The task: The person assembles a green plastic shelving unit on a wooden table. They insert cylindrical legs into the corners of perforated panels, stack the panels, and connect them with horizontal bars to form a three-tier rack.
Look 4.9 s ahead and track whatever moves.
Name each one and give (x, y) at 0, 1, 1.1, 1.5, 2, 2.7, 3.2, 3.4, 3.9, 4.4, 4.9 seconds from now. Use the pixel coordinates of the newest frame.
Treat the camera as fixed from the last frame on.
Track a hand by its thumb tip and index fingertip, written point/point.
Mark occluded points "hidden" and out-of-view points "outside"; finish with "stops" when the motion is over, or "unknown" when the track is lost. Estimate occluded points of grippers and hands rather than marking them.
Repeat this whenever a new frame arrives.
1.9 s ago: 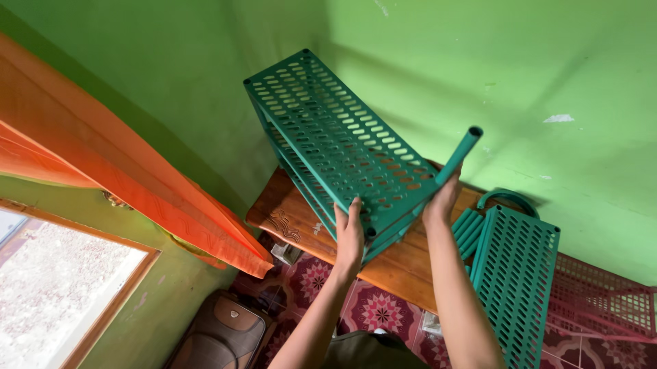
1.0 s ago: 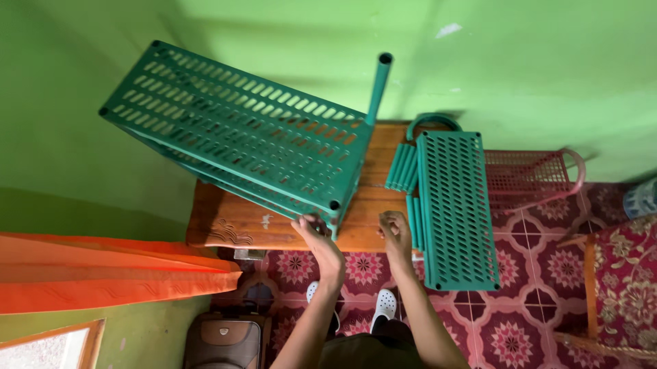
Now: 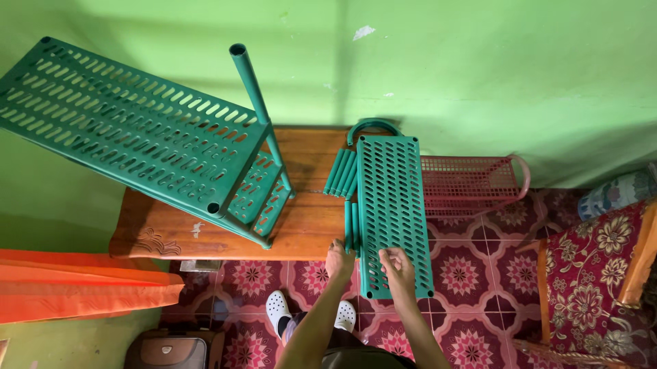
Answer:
green plastic shelf rack: (144, 138) (144, 138) (144, 138) (144, 138) (138, 149) (145, 140) (139, 145) (145, 147) (172, 153) (203, 148) (215, 150)
green plastic tube: (348, 225) (282, 203) (267, 197) (238, 179) (234, 182) (247, 187) (252, 182) (257, 186) (299, 195) (366, 199) (396, 175)
left hand: (354, 249)/(341, 243) (262, 258)/(255, 245) (229, 255)/(216, 240) (215, 242)/(184, 217) (209, 217)/(221, 217) (228, 205)/(240, 218) (189, 204)/(198, 192) (150, 194)/(137, 185) (144, 200)/(141, 197) (229, 207)/(221, 200) (255, 210)/(242, 200)
right hand: (382, 252)/(382, 254) (259, 215)/(255, 194) (238, 206)/(236, 180) (191, 193)/(186, 169) (168, 173)/(194, 190) (190, 175)/(214, 196) (200, 179)/(214, 193) (208, 204)/(252, 189) (251, 209)/(261, 202) (304, 216)/(323, 203) (259, 215)/(281, 171)

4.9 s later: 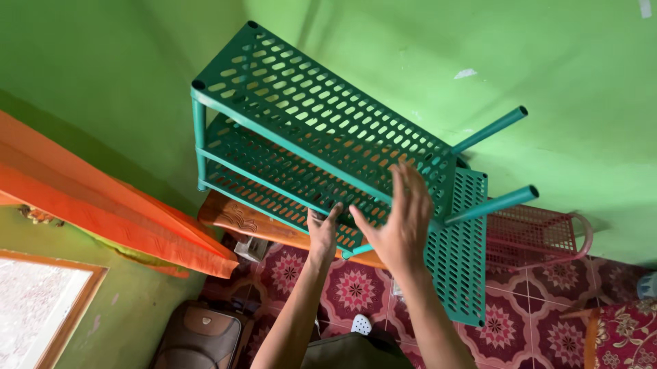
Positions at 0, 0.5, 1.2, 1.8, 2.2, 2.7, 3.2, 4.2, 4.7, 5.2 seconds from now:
green plastic shelf rack: (320, 146) (317, 148) (250, 133) (234, 120) (248, 122) (248, 136) (253, 142) stops
green plastic tube: (491, 206) (503, 213) (420, 217) (364, 233) (352, 236) (352, 232) (349, 237) stops
green plastic tube: (409, 246) (409, 246) (409, 246) (409, 246) (409, 246) (409, 246) (409, 246) (420, 242) (413, 246) (384, 229)
left hand: (339, 206)/(328, 195) (344, 208)/(335, 199) (295, 193)/(290, 185) (264, 188)/(261, 182) (267, 190)/(264, 187) (269, 200)/(267, 190) (313, 240)/(312, 245) (419, 267)/(411, 256) (381, 260)/(381, 251) (365, 229)/(361, 212)
right hand: (360, 209)/(398, 174) (395, 201)/(394, 181) (350, 194)/(357, 163) (317, 205)/(334, 185) (309, 209)/(322, 198) (310, 215)/(322, 206) (350, 231)/(351, 234) (439, 262)/(436, 264) (411, 246)/(435, 234) (386, 239)/(393, 234)

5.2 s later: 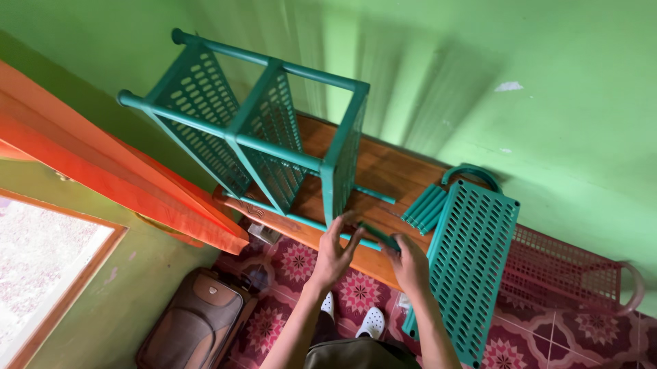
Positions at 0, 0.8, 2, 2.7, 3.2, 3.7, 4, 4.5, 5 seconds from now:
green plastic shelf rack: (265, 135) (253, 120) (255, 109) (255, 95) (257, 97) (257, 92) (244, 89) (250, 98) (250, 98)
green plastic tube: (378, 236) (360, 134) (379, 98) (380, 92) (381, 81) (381, 74) (385, 89) (392, 90) (392, 90)
left hand: (360, 231)/(358, 213) (330, 161)/(295, 148) (357, 89)/(337, 64) (354, 95)/(335, 82) (359, 96)/(338, 83) (361, 91)/(345, 78) (347, 77)/(341, 66) (401, 204)/(396, 195) (394, 209)/(392, 201)
right hand: (383, 246)/(391, 242) (338, 144)/(342, 128) (375, 108)/(383, 93) (381, 109)/(387, 89) (380, 98)/(388, 86) (378, 89)/(391, 81) (396, 111)/(430, 77) (409, 201)/(415, 200) (425, 217)/(426, 221)

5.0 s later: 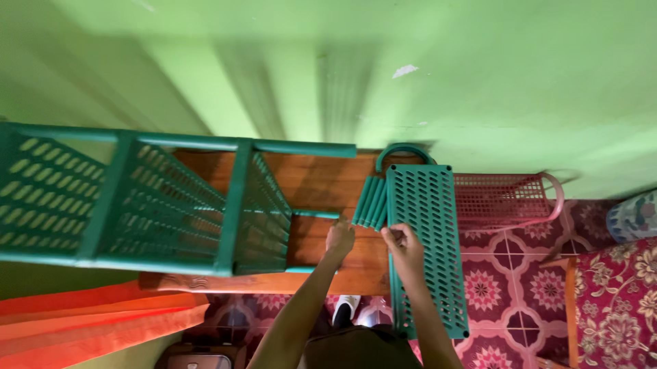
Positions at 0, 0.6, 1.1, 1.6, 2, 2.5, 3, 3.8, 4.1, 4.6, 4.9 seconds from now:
green plastic shelf rack: (144, 205) (144, 205) (144, 205) (144, 205) (144, 205) (152, 222) (157, 213) (159, 205) (165, 210) (168, 212) (157, 193)
green plastic tube: (369, 201) (369, 201) (361, 215) (352, 246) (320, 282) (298, 268) (289, 262) (298, 252) (301, 250) (296, 260) (282, 253)
left hand: (353, 223)/(347, 216) (351, 221)/(345, 218) (340, 234)/(339, 228) (318, 261)/(319, 254) (297, 280)/(295, 271) (262, 267)/(215, 247) (275, 266)/(224, 245) (268, 258)/(230, 241) (268, 260)/(228, 239) (264, 257)/(231, 237) (260, 274)/(223, 253)
right hand: (385, 229)/(388, 231) (376, 233)/(376, 237) (356, 236)/(379, 212) (344, 256)/(357, 235) (334, 285)/(336, 257) (300, 272)/(296, 241) (297, 270)/(286, 243) (297, 262)/(302, 239) (296, 261)/(310, 234) (283, 259)/(303, 232) (341, 268)/(353, 254)

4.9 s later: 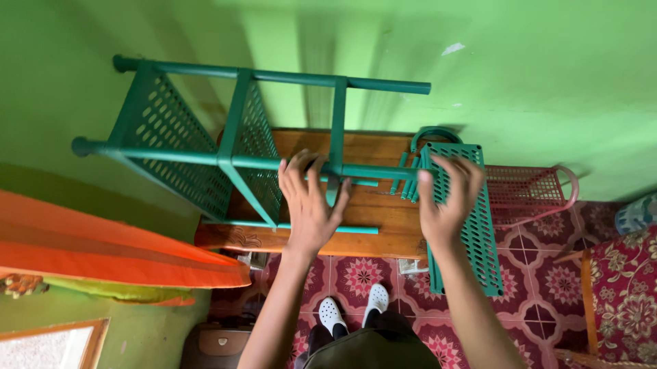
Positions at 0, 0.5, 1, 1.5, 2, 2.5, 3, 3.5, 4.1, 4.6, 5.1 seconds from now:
green perforated shelf panel: (462, 218) (462, 218) (456, 203) (465, 202) (461, 207) (461, 206) (452, 212) (452, 207) (460, 185) (468, 179) (441, 194)
left hand: (347, 181)/(322, 156) (408, 214)/(399, 216) (436, 232)/(421, 223) (439, 226)/(432, 223) (439, 228)/(435, 230) (436, 227)/(431, 229) (422, 225)/(419, 229) (421, 226)/(422, 230) (459, 236)/(447, 215) (440, 268)/(437, 246) (402, 280)/(402, 262)
right hand: (419, 173)/(431, 162) (434, 213)/(433, 212) (481, 223)/(491, 216) (487, 230)/(483, 229) (488, 227)/(492, 226) (496, 220)/(495, 236) (478, 235)/(470, 232) (485, 233)/(476, 233) (472, 227)/(461, 225) (444, 210)/(456, 191) (423, 228)/(425, 220)

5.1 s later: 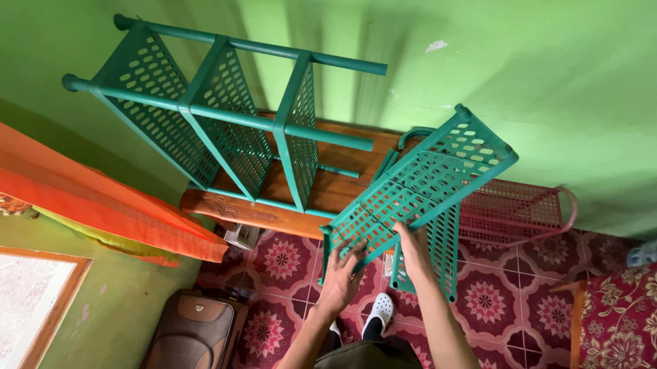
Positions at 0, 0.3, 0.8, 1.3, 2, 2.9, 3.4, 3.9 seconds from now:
green plastic shelf rack: (218, 115) (218, 115) (218, 115) (218, 115) (218, 115) (212, 96) (214, 99) (219, 98)
green perforated shelf panel: (416, 193) (413, 182) (404, 162) (406, 155) (405, 151) (400, 110) stops
left hand: (364, 271)/(365, 252) (366, 268)/(363, 238) (366, 233)/(365, 208) (366, 218)/(368, 207) (366, 218)/(370, 200) (388, 158)/(362, 112) (398, 158)/(363, 135) (402, 154)/(368, 128)
right hand: (395, 225)/(400, 218) (378, 233)/(380, 231) (370, 207)/(380, 197) (371, 194)/(382, 186) (383, 167)/(424, 137) (370, 152)/(392, 126) (375, 149)/(394, 122) (371, 146)/(390, 124)

